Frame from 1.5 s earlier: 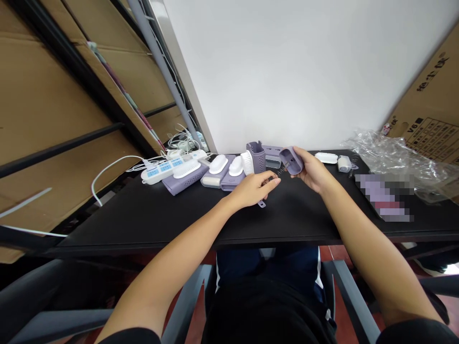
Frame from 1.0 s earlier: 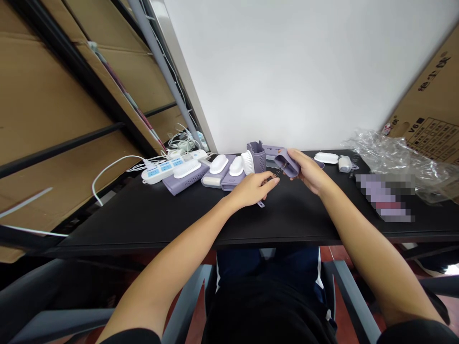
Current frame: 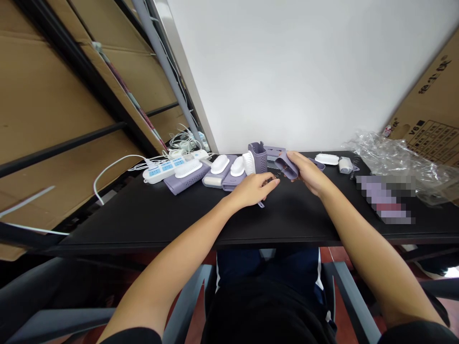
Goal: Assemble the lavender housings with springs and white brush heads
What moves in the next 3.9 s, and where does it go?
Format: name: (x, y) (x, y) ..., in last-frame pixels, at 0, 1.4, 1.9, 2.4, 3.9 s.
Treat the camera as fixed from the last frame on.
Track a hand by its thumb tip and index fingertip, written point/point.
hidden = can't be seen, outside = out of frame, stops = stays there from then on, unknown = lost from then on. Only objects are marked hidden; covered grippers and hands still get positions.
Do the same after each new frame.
lavender inner sleeve: (288, 165) (281, 167) (283, 160) (310, 140) (324, 134)
metal coil spring: (275, 176) (273, 171) (275, 169) (294, 150) (300, 144)
left hand: (281, 180)/(276, 189) (277, 177)/(273, 186) (277, 174)/(276, 179) (257, 154)/(246, 138) (264, 176)/(262, 146)
right hand: (287, 152)/(279, 157) (281, 158)/(272, 153) (282, 158)/(279, 153) (309, 136)/(305, 143) (317, 137)/(322, 127)

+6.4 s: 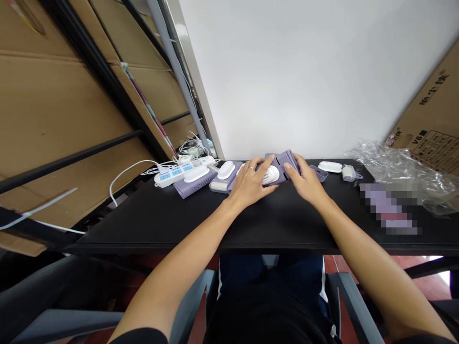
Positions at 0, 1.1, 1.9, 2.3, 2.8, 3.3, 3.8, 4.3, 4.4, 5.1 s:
lavender housing with white brush: (270, 173) (264, 173) (262, 175) (262, 175) (258, 171) (258, 177) (260, 182) stops
left hand: (274, 183)/(273, 156) (272, 184)/(273, 156) (273, 184)/(274, 157) (274, 184)/(274, 158) (276, 179)/(263, 147) (270, 169)/(255, 152) (266, 177)/(267, 167) (267, 180)/(275, 180) (267, 179)/(274, 180) (265, 176)/(270, 174)
right hand: (286, 164)/(287, 153) (293, 161)/(287, 156) (292, 159)/(281, 163) (290, 160)/(280, 162) (298, 155)/(282, 160) (267, 181)/(270, 168) (268, 183)/(266, 185) (306, 161)/(302, 161) (322, 160)/(320, 157) (327, 170)/(330, 164)

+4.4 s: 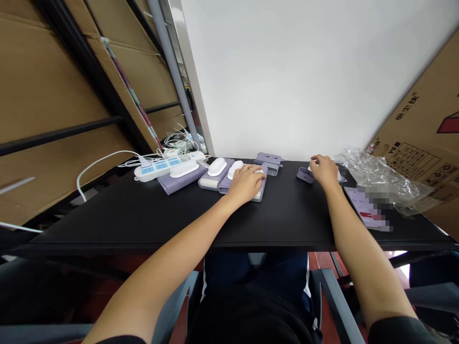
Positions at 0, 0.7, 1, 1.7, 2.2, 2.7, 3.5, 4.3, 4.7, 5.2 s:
white oval brush head: (318, 169) (315, 168) (318, 166) (273, 160) (281, 163) (274, 164) (279, 180) (280, 187) stops
lavender housing with keyhole slots: (269, 160) (269, 160) (269, 160) (260, 157) (273, 156) (255, 145) (239, 155) (242, 155) stops
small white roller: (335, 176) (335, 176) (335, 176) (335, 176) (335, 176) (335, 176) (335, 176) (325, 177) (319, 175) (320, 175)
clear plastic cap: (335, 178) (335, 178) (335, 178) (335, 178) (335, 178) (335, 178) (335, 178) (326, 180) (319, 177) (319, 177)
left hand: (260, 178)/(266, 179) (257, 175)/(263, 174) (259, 177)/(262, 175) (259, 177)/(263, 177) (258, 176)/(263, 174) (258, 159)/(255, 154) (234, 144)/(241, 146) stops
right hand: (312, 162)/(310, 160) (316, 172)/(318, 167) (318, 170)/(322, 167) (277, 164)/(274, 160) (286, 168)/(282, 161) (273, 166)/(269, 160) (274, 187)/(276, 177) (319, 176)/(320, 167) (322, 172)/(321, 165) (318, 175)/(324, 172)

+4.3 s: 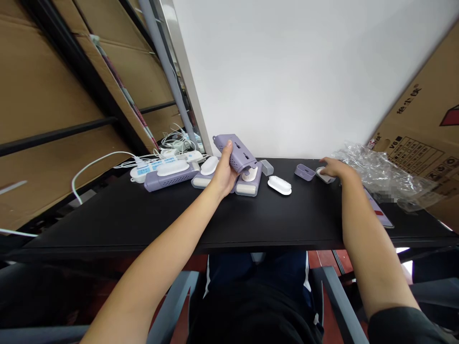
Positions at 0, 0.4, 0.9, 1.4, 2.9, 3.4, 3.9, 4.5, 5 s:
lavender housing with keyhole slots: (235, 153) (235, 153) (237, 154) (236, 153) (219, 150) (249, 163) (265, 211) (267, 243) (274, 206)
small white roller: (325, 174) (319, 172) (319, 172) (320, 173) (344, 150) (349, 157) (340, 154) (328, 151) hidden
clear plastic cap: (326, 177) (319, 174) (319, 174) (320, 176) (344, 151) (349, 156) (336, 163) (321, 172) (321, 172)
left hand: (229, 140)/(239, 143) (229, 140)/(239, 145) (231, 141)/(239, 145) (232, 141)/(240, 145) (202, 138)/(224, 143) (243, 149)/(259, 159) (268, 200)/(272, 214) (248, 255)/(267, 247) (273, 198)/(280, 199)
right hand: (319, 173)/(319, 164) (322, 169)/(321, 161) (318, 172)/(324, 169) (312, 172)/(319, 172) (349, 141)/(341, 146) (349, 151)/(345, 153) unknown

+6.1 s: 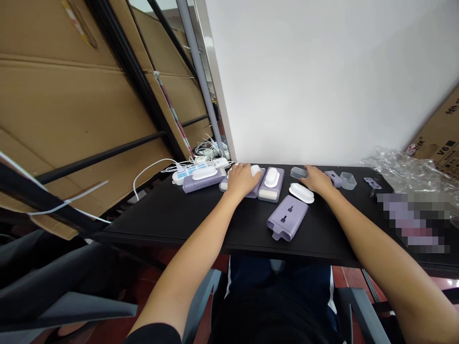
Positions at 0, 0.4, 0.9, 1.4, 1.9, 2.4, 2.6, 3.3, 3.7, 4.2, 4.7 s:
white oval brush head: (301, 193) (301, 193) (301, 193) (301, 193) (301, 193) (301, 193) (308, 195) (314, 189) (310, 190) (311, 161) (297, 179)
lavender housing with keyhole slots: (288, 217) (288, 217) (288, 217) (288, 217) (288, 217) (288, 217) (288, 217) (295, 218) (293, 216) (284, 176) (267, 167)
clear plastic cap: (298, 173) (299, 169) (306, 165) (293, 156) (289, 160) (272, 165) (269, 171) hidden hidden hidden hidden
lavender housing with white brush: (255, 180) (255, 179) (266, 177) (280, 167) (277, 170) (264, 173) (262, 178) (248, 179) stops
left hand: (259, 170)/(251, 167) (257, 173)/(254, 171) (270, 185)/(265, 160) (278, 181)/(281, 155) (277, 181)/(280, 156) (268, 179)/(261, 158) (267, 182)/(260, 164) (306, 221)/(309, 204) (297, 225)/(306, 197) (290, 176)/(283, 164) (272, 162)/(267, 158)
right hand: (300, 178)/(303, 169) (300, 174)/(304, 165) (301, 166)/(307, 162) (293, 162)/(293, 153) (288, 169)/(290, 155) (306, 174)/(311, 180) (304, 195)/(316, 196) (309, 182)/(317, 186) (308, 197)/(312, 191) (303, 165)/(303, 167) (295, 188)/(298, 180)

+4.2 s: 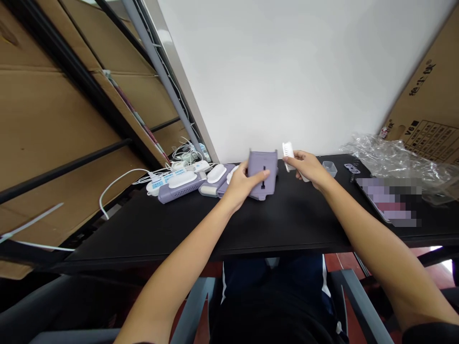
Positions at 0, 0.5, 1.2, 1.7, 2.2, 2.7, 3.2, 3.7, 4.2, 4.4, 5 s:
white oval brush head: (288, 155) (279, 175) (284, 187) stops
lavender housing with keyhole slots: (263, 174) (246, 166) (268, 174) (263, 174) stops
small white roller: hidden hidden (294, 168) (287, 154) (282, 158) (277, 160) hidden hidden hidden hidden (274, 163)
left hand: (269, 173)/(263, 161) (250, 160)/(245, 157) (266, 182)/(269, 164) (264, 181)/(266, 162) stops
right hand: (283, 159)/(284, 161) (278, 183)/(282, 175) (291, 154)/(292, 154) (286, 154)/(291, 141) (280, 163)/(279, 151) (278, 170)/(268, 151) (277, 168)/(264, 154) (275, 166)/(264, 157) (277, 167)/(262, 155) (276, 165)/(264, 152) (278, 165)/(265, 160)

